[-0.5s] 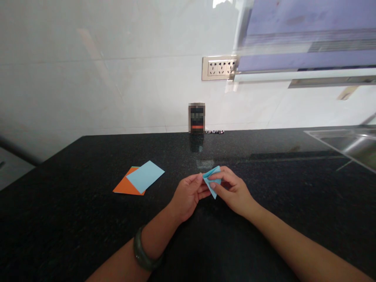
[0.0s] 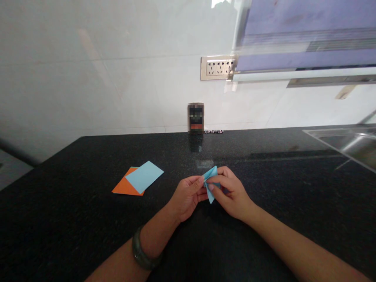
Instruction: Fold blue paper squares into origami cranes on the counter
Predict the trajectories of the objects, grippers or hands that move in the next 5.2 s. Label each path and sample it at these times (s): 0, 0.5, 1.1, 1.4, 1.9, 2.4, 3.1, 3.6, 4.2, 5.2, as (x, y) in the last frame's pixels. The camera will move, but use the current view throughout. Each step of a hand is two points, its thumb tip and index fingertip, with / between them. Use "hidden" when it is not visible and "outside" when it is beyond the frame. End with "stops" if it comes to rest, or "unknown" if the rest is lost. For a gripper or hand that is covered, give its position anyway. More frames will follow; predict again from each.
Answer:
folded light blue origami paper: (210, 182) (213, 186) (214, 187) (210, 185) (208, 182) (212, 186) (211, 188) (212, 189) (214, 184) (209, 179)
left hand: (204, 177)/(211, 181) (208, 180)/(212, 185) (209, 180)/(214, 184) (208, 179)/(211, 181) (205, 178)/(209, 178) (207, 179)/(212, 179) (212, 182)/(214, 187) (210, 181)/(216, 182) (212, 185)/(216, 193) (209, 180)/(207, 189)
right hand: (212, 186)/(205, 184) (214, 180)/(214, 178) (213, 178)/(212, 181) (212, 183)/(214, 182) (208, 192)/(210, 180) (211, 178)/(211, 183) (214, 175)/(212, 180) (214, 174)/(213, 179) (219, 172)/(217, 175) (215, 170)/(214, 174)

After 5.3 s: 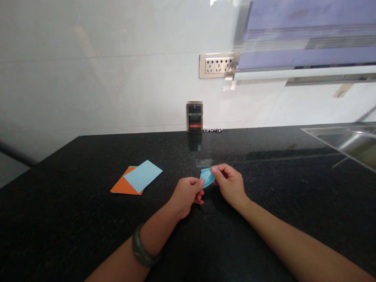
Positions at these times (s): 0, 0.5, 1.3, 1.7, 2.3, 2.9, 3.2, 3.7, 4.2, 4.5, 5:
folded light blue origami paper: (207, 177) (200, 175) (200, 179) (203, 187) (203, 192) (203, 190) (205, 186) (202, 180) stops
left hand: (207, 179)/(205, 187) (199, 175)/(198, 175) (201, 176)/(197, 171) (203, 176)/(204, 180) (202, 176)/(204, 180) (202, 177)/(204, 177) (203, 175)/(205, 172) (212, 182)/(208, 179) (211, 186)/(210, 183) (209, 183)/(207, 182) (208, 185)/(208, 185)
right hand: (213, 169)/(212, 173) (207, 174)/(206, 175) (204, 177)/(205, 180) (204, 178)/(204, 178) (205, 177)/(205, 183) (203, 177)/(203, 183) (206, 174)/(207, 180) (207, 174)/(208, 179) (205, 176)/(205, 179) (207, 174)/(206, 182) (206, 175)/(204, 178)

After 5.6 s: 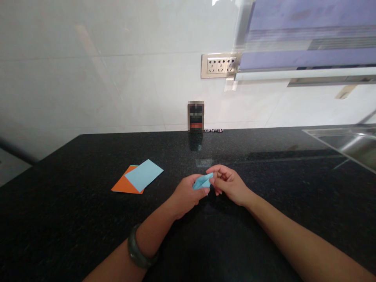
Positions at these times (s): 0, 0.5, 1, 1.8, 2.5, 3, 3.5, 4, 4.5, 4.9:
left hand: (211, 190)/(210, 183) (206, 190)/(207, 183) (207, 189)/(206, 188) (205, 187)/(205, 182) (208, 187)/(207, 185) (208, 186)/(207, 184) (209, 187)/(208, 185) (207, 184)/(208, 180) (206, 183)/(205, 174) (199, 172)/(206, 174)
right hand: (210, 180)/(207, 173) (212, 186)/(208, 184) (210, 184)/(210, 184) (211, 179)/(207, 173) (208, 179)/(208, 180) (207, 178)/(208, 180) (208, 175)/(209, 181) (203, 183)/(210, 185) (205, 181)/(210, 185) (209, 178)/(209, 179)

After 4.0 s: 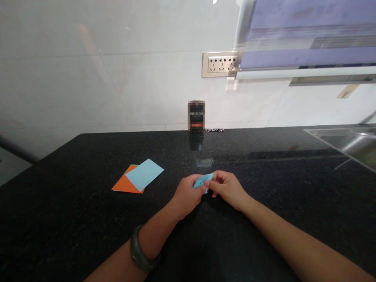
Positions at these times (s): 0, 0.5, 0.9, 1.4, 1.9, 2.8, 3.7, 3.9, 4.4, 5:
folded light blue origami paper: (203, 181) (205, 182) (208, 180) (208, 184) (207, 183) (207, 185) (206, 186) (207, 187) (204, 184) (204, 183)
left hand: (208, 184)/(209, 180) (207, 183)/(206, 174) (200, 172)/(208, 174) (206, 176)/(212, 182) (209, 178)/(212, 183) (207, 179)/(210, 186) (206, 178)/(208, 183) (207, 178)/(211, 182) (203, 174)/(207, 179) (203, 174)/(201, 179)
right hand: (204, 183)/(211, 185) (207, 180)/(211, 185) (210, 178)/(210, 179) (209, 179)/(210, 183) (211, 177)/(210, 180) (211, 175)/(210, 181) (209, 177)/(209, 180) (211, 175)/(211, 181) (206, 180)/(211, 183) (207, 179)/(209, 182)

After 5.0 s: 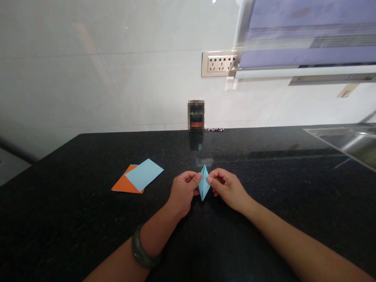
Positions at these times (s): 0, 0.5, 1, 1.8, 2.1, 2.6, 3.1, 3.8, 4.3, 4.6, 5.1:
folded light blue origami paper: (204, 183) (205, 184) (204, 183) (204, 183) (204, 183) (203, 182) (203, 182) (210, 190) (208, 190) (211, 183) (214, 179)
left hand: (203, 174)/(202, 179) (203, 175)/(202, 180) (205, 176)/(205, 179) (204, 175)/(204, 178) (203, 175)/(204, 178) (202, 175)/(202, 177) (204, 177)/(204, 179) (212, 183)/(211, 189) (210, 183)/(210, 188) (215, 186)/(210, 177) (215, 187)/(215, 187)
right hand: (207, 179)/(209, 182) (206, 181)/(208, 185) (205, 178)/(208, 183) (205, 180)/(208, 184) (206, 180)/(206, 185) (206, 179)/(206, 184) (204, 180)/(206, 180) (207, 176)/(209, 183) (206, 178)/(209, 184) (211, 173)/(214, 179) (214, 170)/(217, 176)

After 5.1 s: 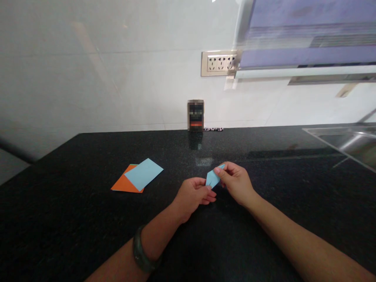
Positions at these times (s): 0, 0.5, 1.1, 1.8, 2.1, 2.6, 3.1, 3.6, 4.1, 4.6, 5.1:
folded light blue origami paper: (213, 178) (209, 180) (201, 173) (208, 178) (209, 177) (210, 173) (208, 173) (209, 175) stops
left hand: (215, 186)/(215, 187) (211, 179)/(212, 189) (203, 174)/(208, 177) (213, 186)/(215, 178) (209, 180)/(213, 179) (210, 182)/(216, 172) (209, 181)/(214, 172) (208, 179)/(210, 172) (210, 180)/(213, 174) (209, 179)/(214, 175) (203, 171)/(210, 177)
right hand: (214, 169)/(217, 176) (208, 178)/(209, 178) (211, 191)/(201, 187) (216, 178)/(214, 169) (219, 174)/(216, 173) (216, 175)/(212, 167) (215, 174)/(214, 173) (216, 177)/(214, 179) (212, 179)/(210, 181) (212, 179)/(208, 179) (212, 183)/(202, 180)

